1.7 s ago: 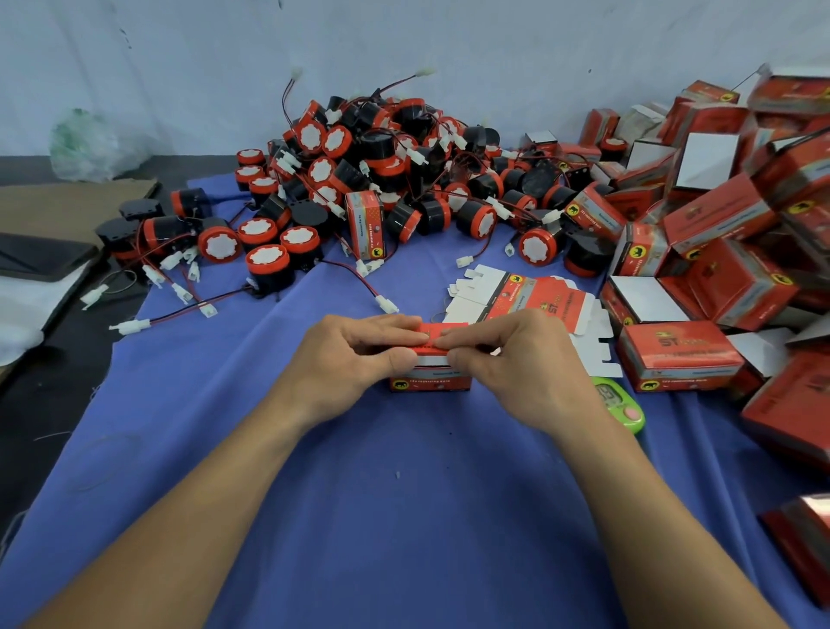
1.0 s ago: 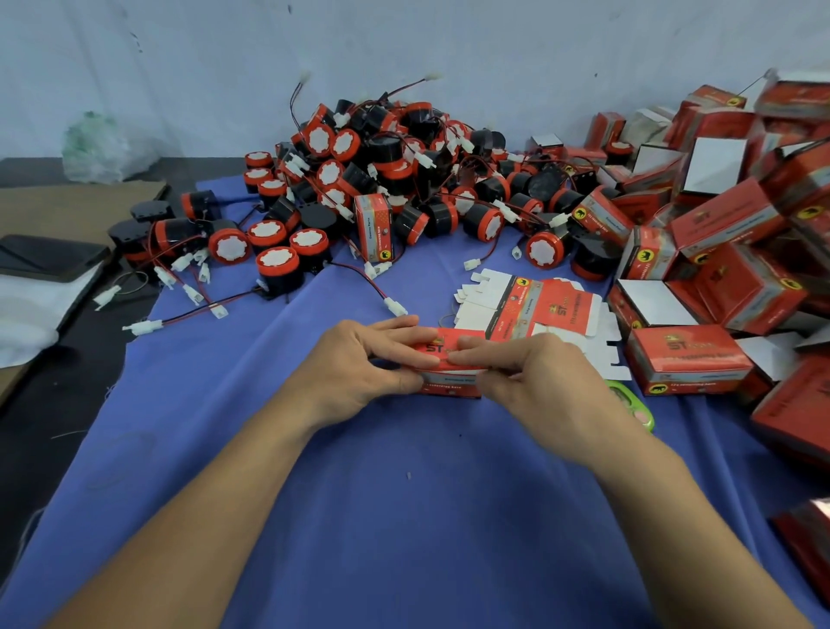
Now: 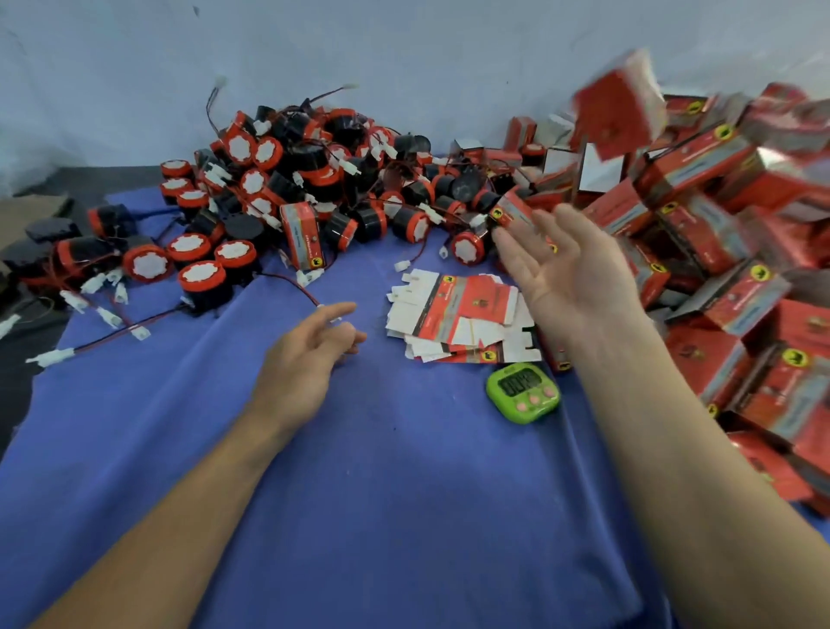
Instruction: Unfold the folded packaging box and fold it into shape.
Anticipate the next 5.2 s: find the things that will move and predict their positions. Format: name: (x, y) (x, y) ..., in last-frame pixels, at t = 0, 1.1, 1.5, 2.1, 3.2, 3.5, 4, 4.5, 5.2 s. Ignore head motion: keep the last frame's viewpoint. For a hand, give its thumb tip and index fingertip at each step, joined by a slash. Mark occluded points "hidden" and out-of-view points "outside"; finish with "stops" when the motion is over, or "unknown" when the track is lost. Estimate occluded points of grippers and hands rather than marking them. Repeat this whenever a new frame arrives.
red and white folding packaging box: (456, 305) (389, 314) (391, 309) (372, 301) (353, 340) (337, 342) (363, 344) (375, 344) (371, 354)
left hand: (349, 325)/(358, 306) (339, 327)/(361, 316) (329, 351)/(363, 322) (339, 330)/(340, 300) (334, 312)/(328, 284) (333, 301)/(316, 288) (352, 336)/(360, 301) (346, 319)/(372, 306) (360, 343)/(366, 316)
right hand: (538, 216)/(519, 219) (389, 294)/(401, 277) (385, 309)/(407, 252) (404, 341)/(408, 244) (369, 314)/(338, 300) (338, 359)/(329, 331) (375, 331)/(347, 312) (385, 315)/(356, 317) (382, 347)/(363, 304)

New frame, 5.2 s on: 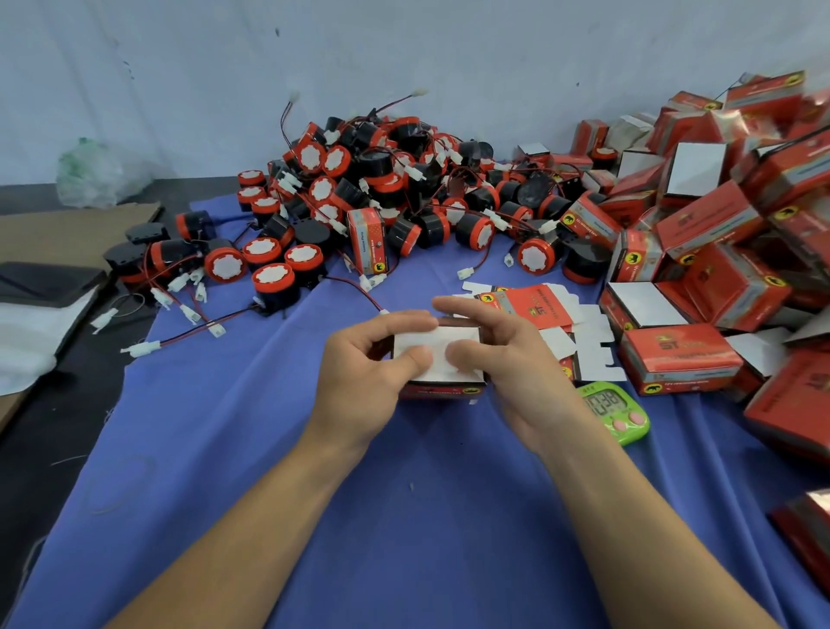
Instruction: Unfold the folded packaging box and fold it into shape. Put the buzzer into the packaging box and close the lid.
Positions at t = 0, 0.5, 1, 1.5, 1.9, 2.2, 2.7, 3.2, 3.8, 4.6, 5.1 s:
red and white folding packaging box: (438, 362) (430, 403) (438, 341) (429, 351) (429, 350) (426, 329) (445, 343) (448, 345) (440, 344) (361, 324) (366, 324)
left hand: (427, 350)/(437, 322) (402, 325)/(418, 300) (429, 354)/(423, 295) (414, 360)/(410, 296) (407, 350)/(400, 291) (395, 333)/(397, 289) (439, 339)/(422, 301) (431, 339)/(435, 307) (401, 320)/(436, 352) (350, 363)/(342, 313) (351, 364)/(349, 313)
right hand: (450, 356)/(431, 310) (424, 360)/(401, 351) (465, 328)/(437, 309) (440, 336)/(432, 327) (445, 332)/(428, 338) (446, 325)/(439, 326) (434, 351)/(421, 325) (448, 349)/(431, 316) (442, 344)/(423, 324) (429, 295)/(407, 263) (405, 256)/(396, 213)

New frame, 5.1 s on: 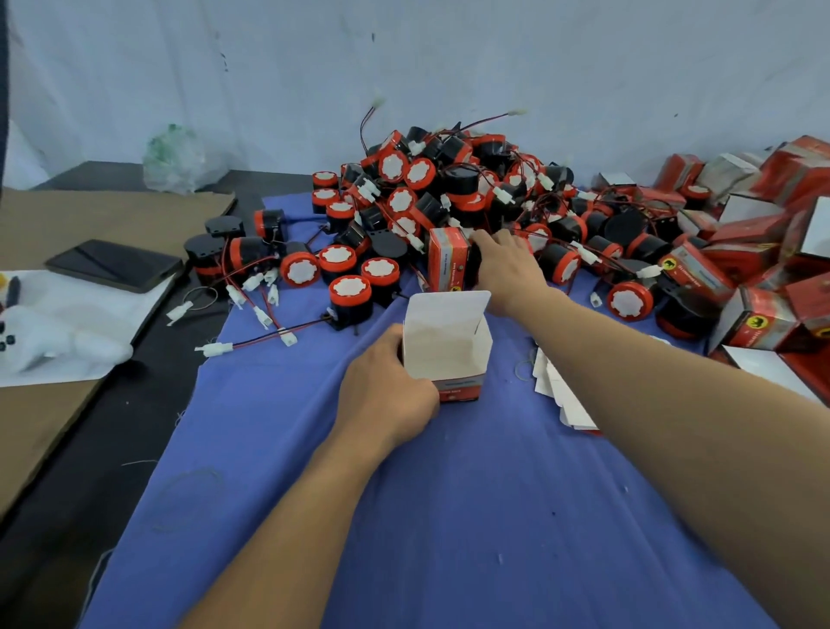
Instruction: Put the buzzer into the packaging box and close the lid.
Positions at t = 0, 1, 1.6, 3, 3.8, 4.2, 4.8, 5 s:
red and white folding packaging box: (446, 355) (482, 357) (488, 374) (492, 385) (494, 392) stops
red and black wired buzzer: (479, 261) (489, 375) (470, 383) (478, 386) (482, 388) stops
left hand: (425, 396)/(429, 341) (466, 412)/(468, 387) (490, 395)/(483, 367) (489, 378)/(486, 353) (505, 380)/(493, 365) (501, 380)/(490, 356) (508, 382)/(491, 367) (516, 382)/(490, 368)
right hand: (482, 281)/(477, 234) (478, 373)/(476, 355) (497, 380)/(490, 386) (558, 420)/(532, 420) (530, 364)/(533, 384) (531, 371)/(518, 367) (540, 374)/(523, 373) (544, 372)/(513, 364)

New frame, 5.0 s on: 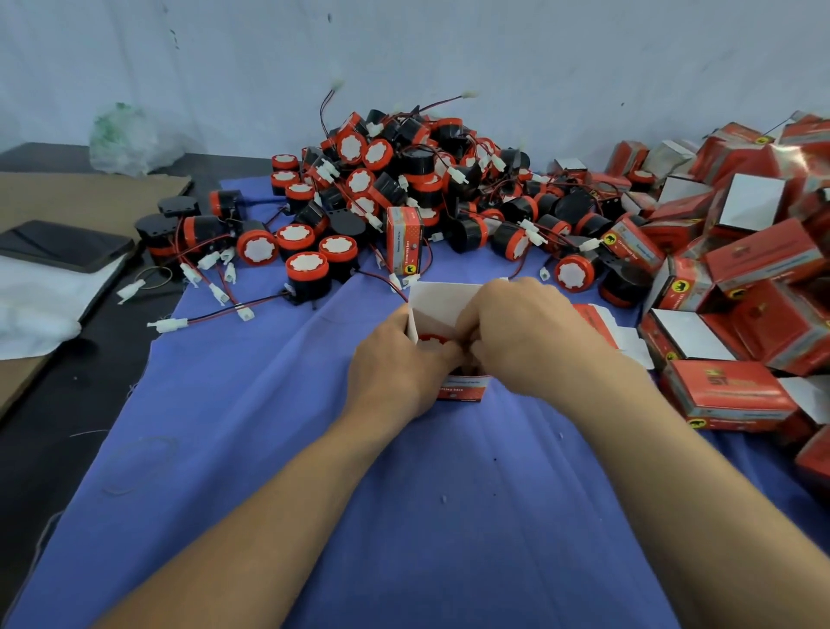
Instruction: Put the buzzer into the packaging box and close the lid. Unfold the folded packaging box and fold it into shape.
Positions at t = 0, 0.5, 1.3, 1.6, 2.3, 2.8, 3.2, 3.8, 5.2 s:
red and white folding packaging box: (449, 354) (447, 356) (448, 360) (448, 370) (450, 373) (449, 372) (448, 373) (460, 376) outside
red and white folding packaging box: (598, 324) (598, 324) (598, 324) (598, 324) (598, 324) (598, 324) (598, 324) (598, 324) (482, 299)
left hand: (462, 342)/(440, 333) (465, 340)/(449, 324) (433, 352)/(452, 317) (425, 351)/(456, 336) (438, 369)/(460, 341) (440, 365)/(462, 337) (436, 353)/(460, 342) (454, 367)/(461, 330) (435, 316)/(398, 249)
right hand: (488, 333)/(461, 328) (466, 337)/(452, 330) (470, 344)/(459, 322) (468, 351)/(459, 337) (461, 378)/(456, 352) (466, 366)/(457, 351) (478, 387)/(445, 355) (490, 379)/(498, 325) (552, 274)/(529, 271)

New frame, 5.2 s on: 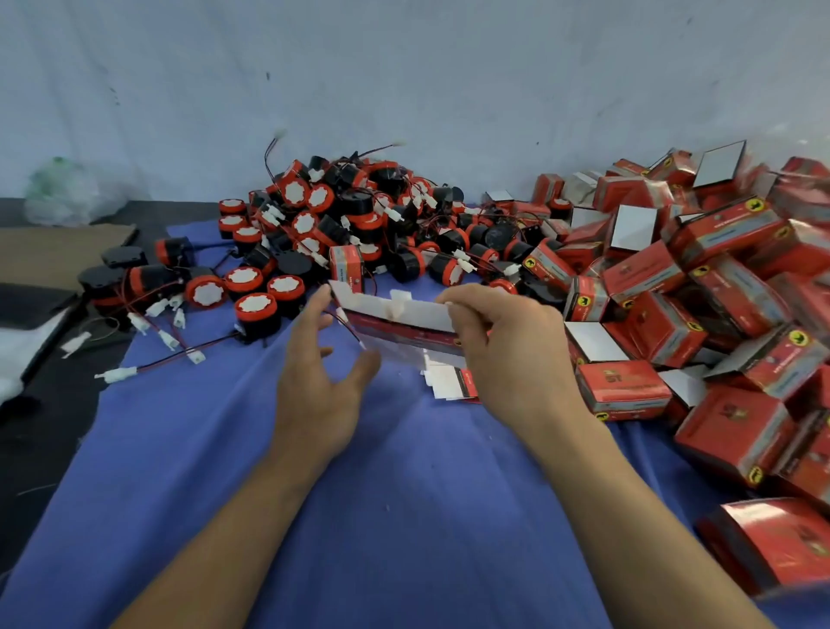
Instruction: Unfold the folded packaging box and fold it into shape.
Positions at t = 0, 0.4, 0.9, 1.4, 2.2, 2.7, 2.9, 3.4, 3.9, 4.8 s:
red and white folding packaging box: (399, 329) (376, 356) (395, 383) (386, 397) (391, 390) (406, 384) (403, 381) (400, 383) (408, 391) (411, 371)
left hand: (373, 345)/(335, 289) (354, 338)/(342, 304) (347, 322)/(376, 363) (367, 394)/(398, 359) (343, 324)/(383, 353) (378, 363)/(397, 346) (374, 364)/(395, 341) (371, 367)/(366, 347) (381, 378)/(376, 363) (417, 410)/(398, 335)
right hand: (460, 304)/(441, 302) (434, 345)/(415, 339) (442, 349)/(426, 361) (411, 382)/(389, 347) (408, 381)/(391, 345) (434, 352)/(428, 337) (441, 349)/(423, 341) (430, 373)/(418, 393) (420, 382)/(432, 361) (428, 373)/(417, 352)

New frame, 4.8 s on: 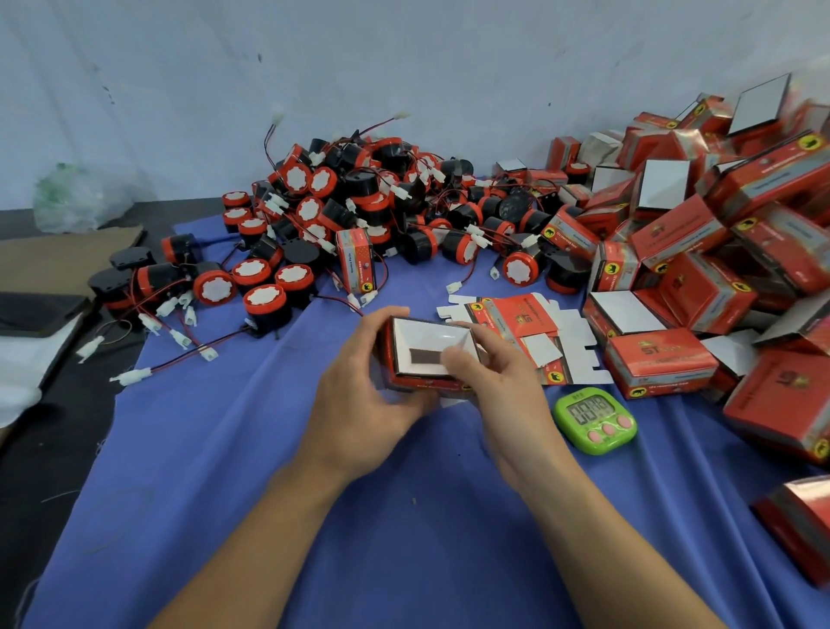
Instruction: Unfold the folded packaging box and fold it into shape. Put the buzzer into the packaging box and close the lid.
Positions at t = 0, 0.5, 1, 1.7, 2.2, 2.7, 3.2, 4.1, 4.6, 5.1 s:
red and white folding packaging box: (429, 355) (446, 324) (418, 335) (414, 356) (394, 361) (390, 368) (387, 367) (362, 380) (378, 367) (408, 350)
left hand: (438, 396)/(412, 318) (412, 343)/(371, 305) (397, 363)/(413, 361) (424, 407)/(432, 379) (440, 409)/(432, 364) (434, 414)/(426, 362) (385, 383)/(406, 397) (361, 392)/(377, 396) (382, 387)/(379, 405) (408, 398)/(405, 326)
right hand: (447, 356)/(434, 335) (455, 351)/(443, 320) (434, 364)/(446, 317) (442, 393)/(431, 364) (444, 397)/(418, 370) (422, 408)/(412, 361) (405, 413)/(404, 374) (397, 432)/(387, 382) (393, 423)/(397, 358) (446, 381)/(436, 325)

